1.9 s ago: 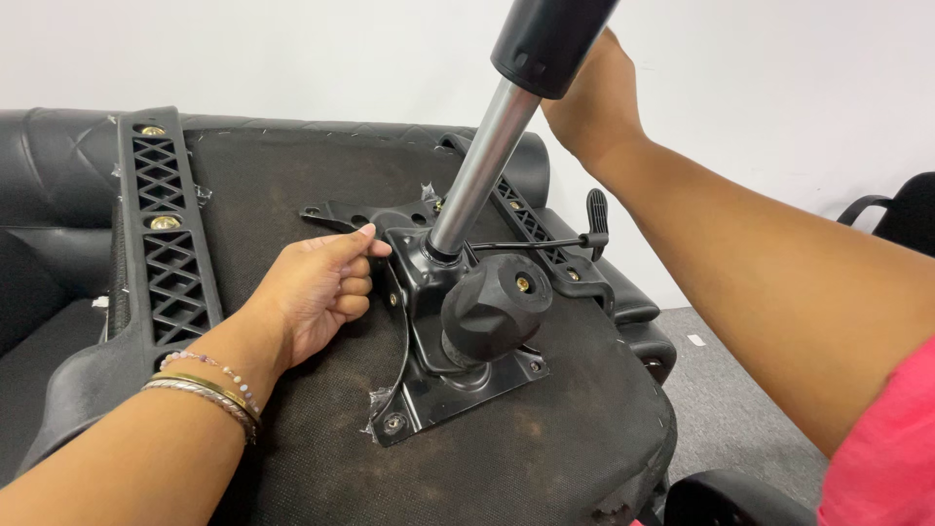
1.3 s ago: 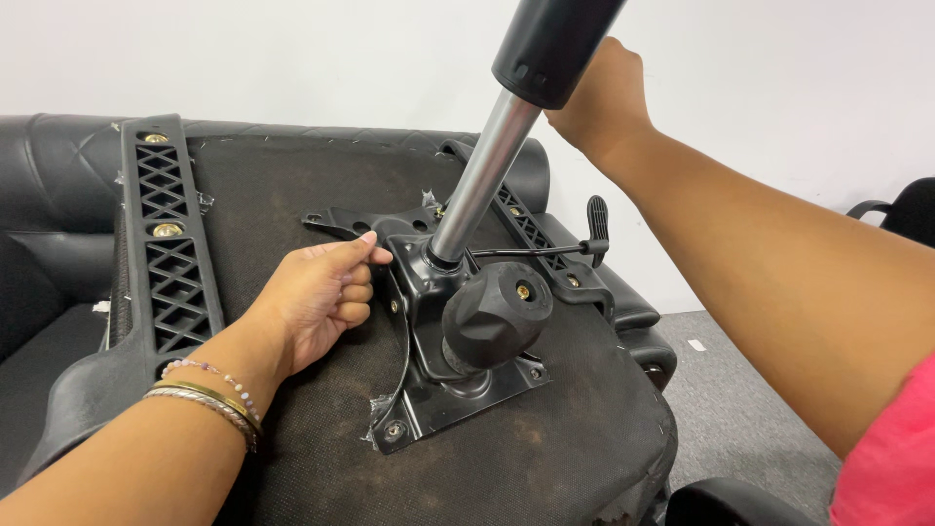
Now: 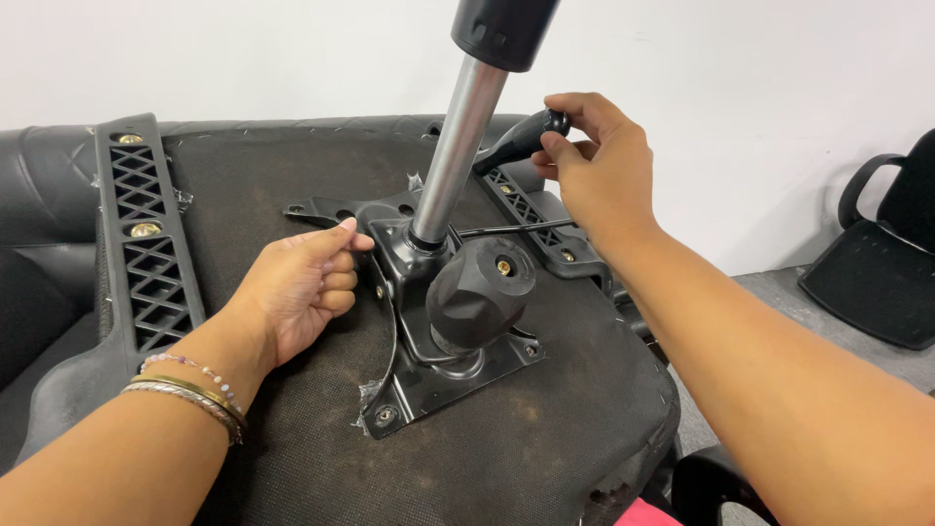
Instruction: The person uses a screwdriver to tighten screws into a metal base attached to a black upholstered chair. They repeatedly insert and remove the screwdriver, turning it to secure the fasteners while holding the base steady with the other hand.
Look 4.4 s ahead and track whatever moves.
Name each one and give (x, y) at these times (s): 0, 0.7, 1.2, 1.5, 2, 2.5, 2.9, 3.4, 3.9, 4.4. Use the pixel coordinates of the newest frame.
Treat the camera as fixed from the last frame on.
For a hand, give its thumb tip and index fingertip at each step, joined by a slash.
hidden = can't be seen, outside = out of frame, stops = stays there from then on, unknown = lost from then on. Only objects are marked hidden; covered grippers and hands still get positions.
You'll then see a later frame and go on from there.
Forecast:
black-handled screwdriver: (505, 149) (499, 151) (501, 164) (501, 155) (501, 134) (517, 95) (508, 107) (496, 122) (497, 119) (511, 130)
handful of gold screws: hidden (314, 227) (330, 214) hidden hidden hidden hidden hidden hidden hidden
left hand: (348, 220)/(362, 243) (326, 197)/(345, 188) (343, 186)/(362, 178) (346, 200)/(364, 187) (346, 195)/(370, 191) (350, 194)/(373, 189) (347, 190)/(373, 188) (370, 158)/(393, 176) (361, 167)/(391, 176) (362, 175)/(394, 180)
right hand: (547, 135)/(549, 103) (528, 144)/(535, 111) (524, 136)/(551, 116) (524, 132)/(538, 111) (533, 112)/(550, 85) (532, 67)/(525, 60) (516, 63)/(527, 71) (525, 90)/(511, 64) (513, 75)/(512, 49) (544, 111)/(545, 84)

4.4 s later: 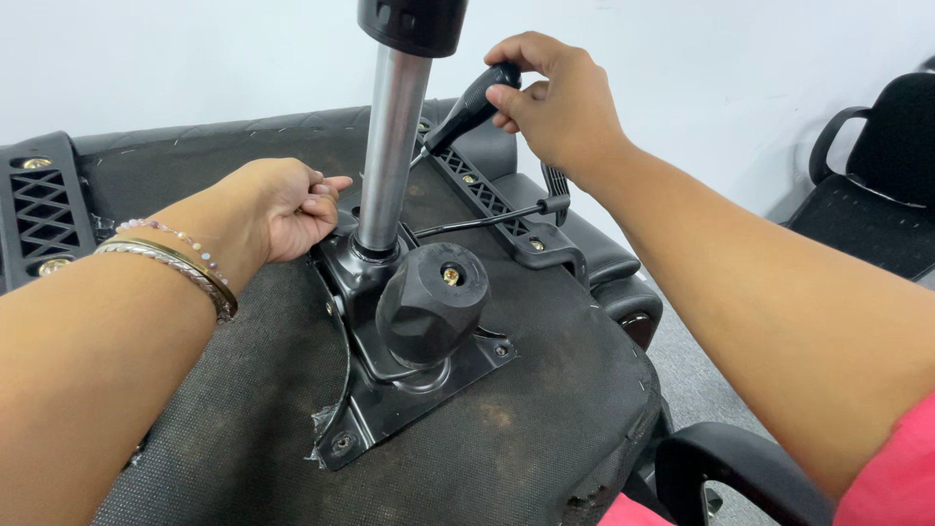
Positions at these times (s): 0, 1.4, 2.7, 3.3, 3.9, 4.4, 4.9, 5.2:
black-handled screwdriver: (460, 117) (455, 127) (427, 103) (433, 108) (456, 131) (446, 118) (430, 90) (436, 83)
right hand: (492, 92)/(491, 62) (479, 115)/(473, 85) (426, 66)/(420, 53) (432, 72)/(439, 46) (472, 76)/(476, 92) (468, 96)/(464, 93) (429, 50)/(436, 58) (419, 40)/(434, 20)

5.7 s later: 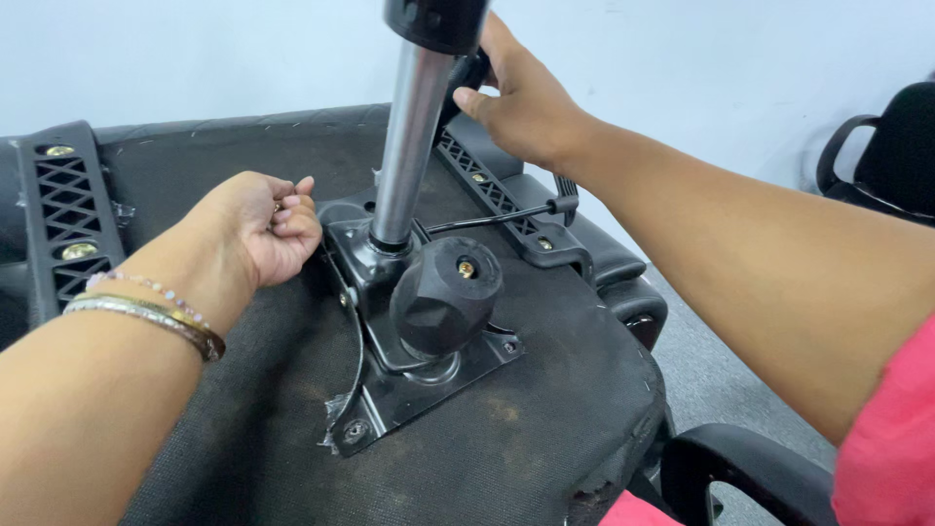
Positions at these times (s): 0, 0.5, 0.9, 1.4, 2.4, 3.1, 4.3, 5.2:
black-handled screwdriver: (454, 96) (468, 120) (461, 121) (478, 133) (464, 92) (468, 95) (472, 113) (467, 103)
handful of gold screws: (276, 216) (275, 268) hidden hidden hidden hidden hidden hidden
left hand: (291, 193)/(303, 185) (295, 224)/(297, 250) (307, 228)/(298, 250) (306, 228)/(297, 250) (309, 228)/(300, 253) stops
right hand: (458, 96)/(447, 30) (478, 93)/(509, 52) (475, 105)/(484, 59) (518, 132)/(498, 94) (467, 46)/(488, 42) (489, 71)/(499, 41) (500, 80)/(516, 43) (483, 62)/(501, 49)

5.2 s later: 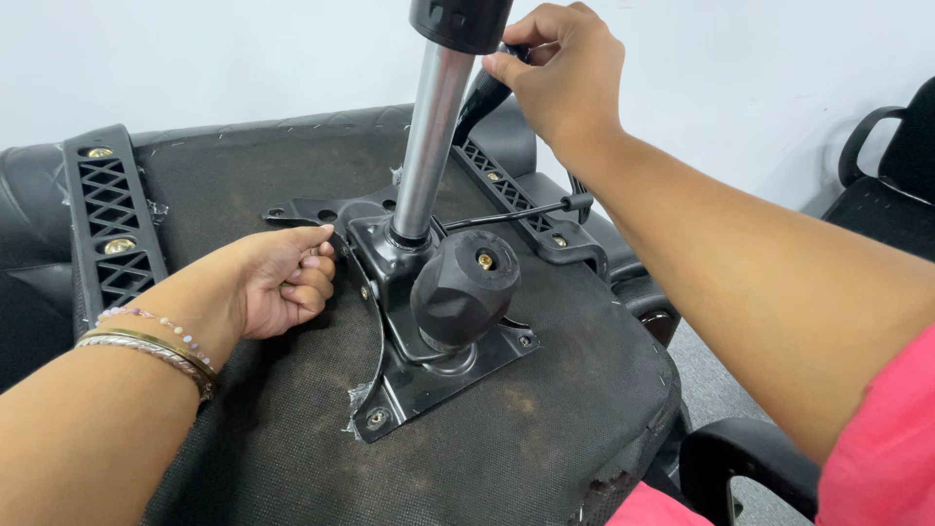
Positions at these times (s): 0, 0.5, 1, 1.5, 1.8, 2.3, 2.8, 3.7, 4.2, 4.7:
black-handled screwdriver: (479, 102) (485, 103) (476, 82) (473, 85) (479, 79) (478, 96) (479, 83) (418, 91) (383, 97) (288, 85)
left hand: (327, 227)/(322, 250) (328, 228)/(322, 250) (326, 227)/(320, 251) (324, 228)/(318, 252) (326, 225)/(320, 248) (325, 228)/(320, 250) (324, 229)/(319, 253) (304, 228)/(326, 235) (404, 115)/(360, 88) (242, 42)/(231, 60)
right hand: (494, 62)/(512, 48) (526, 86)/(530, 42) (473, 56)/(481, 39) (477, 58)/(467, 30) (494, 49)/(479, 21) (496, 63)/(493, 24) (502, 60)/(489, 31) (468, 49)/(477, 34) (375, 70)/(364, 20) (502, 62)/(519, 38)

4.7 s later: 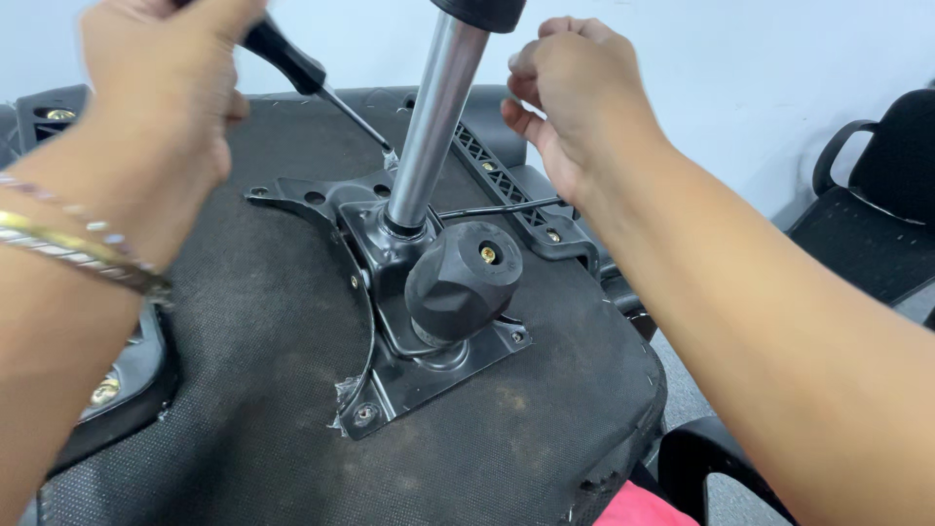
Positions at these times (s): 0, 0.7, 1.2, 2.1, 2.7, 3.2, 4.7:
black-handled screwdriver: (292, 63) (199, 233) (224, 229) (181, 194) (186, 98) (218, 148) (364, 75)
handful of gold screws: hidden (243, 346) (156, 299) (321, 330) (350, 297) (287, 284) (503, 158)
left hand: (246, 14)/(233, 32) (115, 199)/(160, 236) (184, 198)/(202, 220) (107, 151)/(166, 160) (63, 45)/(140, 84) (230, 123)/(189, 89) (358, 29)/(350, 12)
right hand: (518, 57)/(536, 34) (302, 297)/(245, 307) (297, 301)/(238, 309) (308, 283)/(290, 277) (340, 246)/(313, 242) (248, 219)/(231, 226) (450, 138)/(439, 140)

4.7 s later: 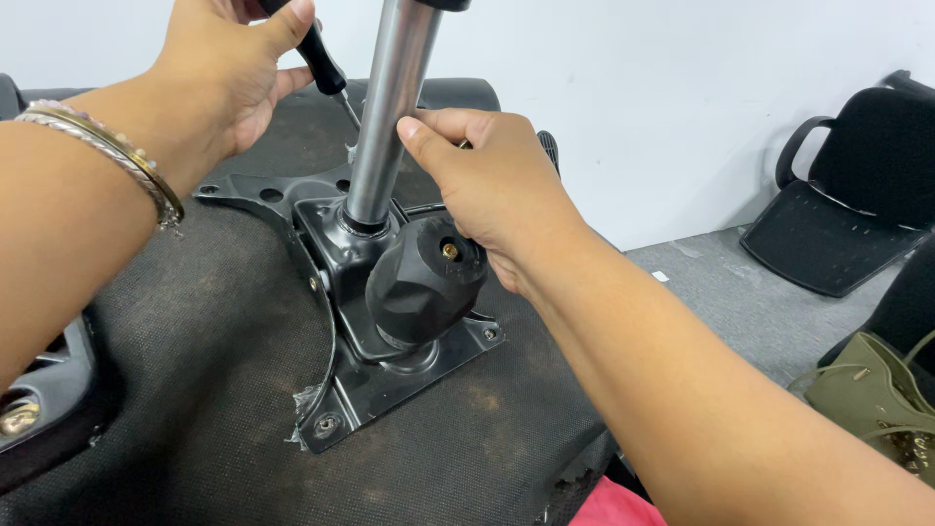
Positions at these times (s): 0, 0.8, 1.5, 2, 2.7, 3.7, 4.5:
black-handled screwdriver: (318, 58) (330, 56) (351, 46) (347, 55) (335, 52) (322, 83) (310, 86)
handful of gold screws: (466, 146) (463, 151) (457, 150) (457, 152) (458, 155) (454, 173) (456, 173)
left hand: (309, 7)/outside (323, 22)/(316, 6) outside/(343, 7) (361, 4)/(330, 1) (291, 27)/(251, 23) (331, 67)/(305, 35) (287, 60)/(277, 32)

